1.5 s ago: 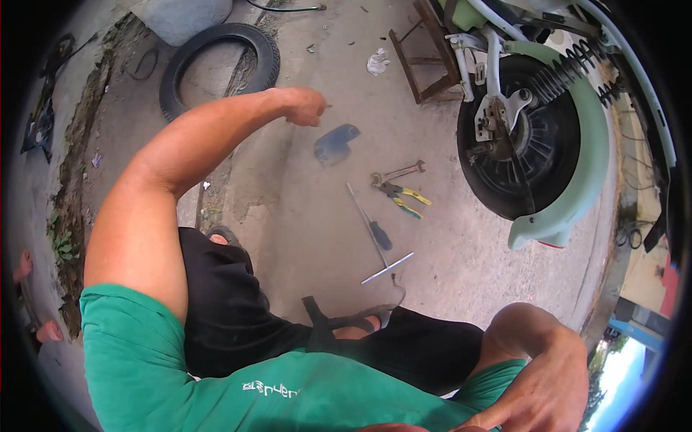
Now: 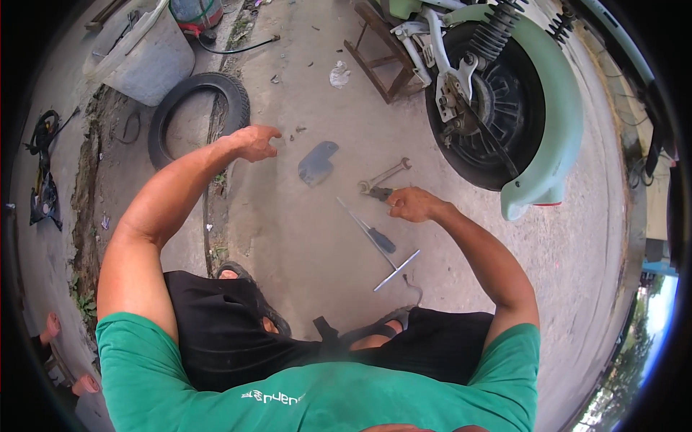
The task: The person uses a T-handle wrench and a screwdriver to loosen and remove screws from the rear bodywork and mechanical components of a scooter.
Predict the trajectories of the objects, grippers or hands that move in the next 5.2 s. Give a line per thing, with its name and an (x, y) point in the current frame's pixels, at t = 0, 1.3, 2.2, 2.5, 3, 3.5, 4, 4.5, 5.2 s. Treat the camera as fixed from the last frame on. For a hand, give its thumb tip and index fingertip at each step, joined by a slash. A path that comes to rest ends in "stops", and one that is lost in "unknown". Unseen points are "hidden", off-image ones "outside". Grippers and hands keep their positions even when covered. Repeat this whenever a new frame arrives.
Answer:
left hand: (273, 151)/(276, 133) (285, 156)/(286, 144) (287, 154)/(289, 142) (284, 157)/(285, 145) (287, 156)/(289, 144) (288, 155)/(289, 143) (293, 155)/(292, 149) (293, 152)/(291, 148) (288, 156)/(289, 145)
right hand: (393, 212)/(395, 208) (405, 195)/(416, 183) (376, 229)/(385, 222) (371, 228)/(377, 218) (375, 225)/(382, 217) (375, 223)/(381, 216) stops

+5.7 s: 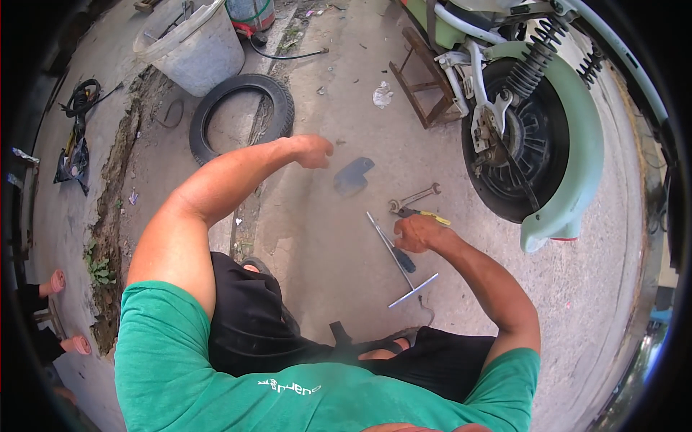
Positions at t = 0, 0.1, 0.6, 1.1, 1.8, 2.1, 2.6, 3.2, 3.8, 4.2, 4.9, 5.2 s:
right hand: (399, 242)/(404, 235) (399, 241)/(405, 234) (399, 247)/(407, 245) (482, 177)/(463, 180) (484, 169)/(475, 174) (482, 168)/(474, 172) stops

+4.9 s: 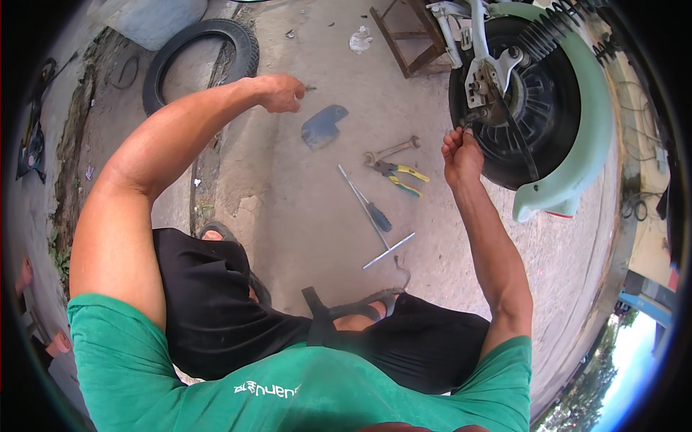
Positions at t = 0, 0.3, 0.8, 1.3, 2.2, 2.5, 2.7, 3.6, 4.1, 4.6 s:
left hand: (295, 109)/(297, 98) (295, 110)/(297, 97) (296, 110)/(299, 97) (296, 104)/(297, 97) (298, 109)/(300, 97) (298, 110)/(301, 98) (299, 110)/(301, 98) (339, 149)/(339, 140) (334, 137)/(337, 126) (329, 130)/(330, 117)

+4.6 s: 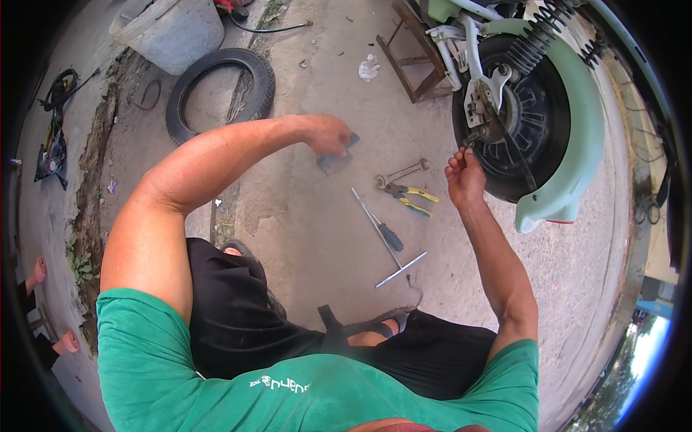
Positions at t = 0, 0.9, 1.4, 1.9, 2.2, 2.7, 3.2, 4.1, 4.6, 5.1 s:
left hand: (341, 155)/(342, 143) (468, 146)/(459, 88) (462, 146)/(459, 90) (461, 143)/(453, 106) (459, 141)/(454, 103) (461, 143)/(454, 112) (466, 146)/(454, 138) stops

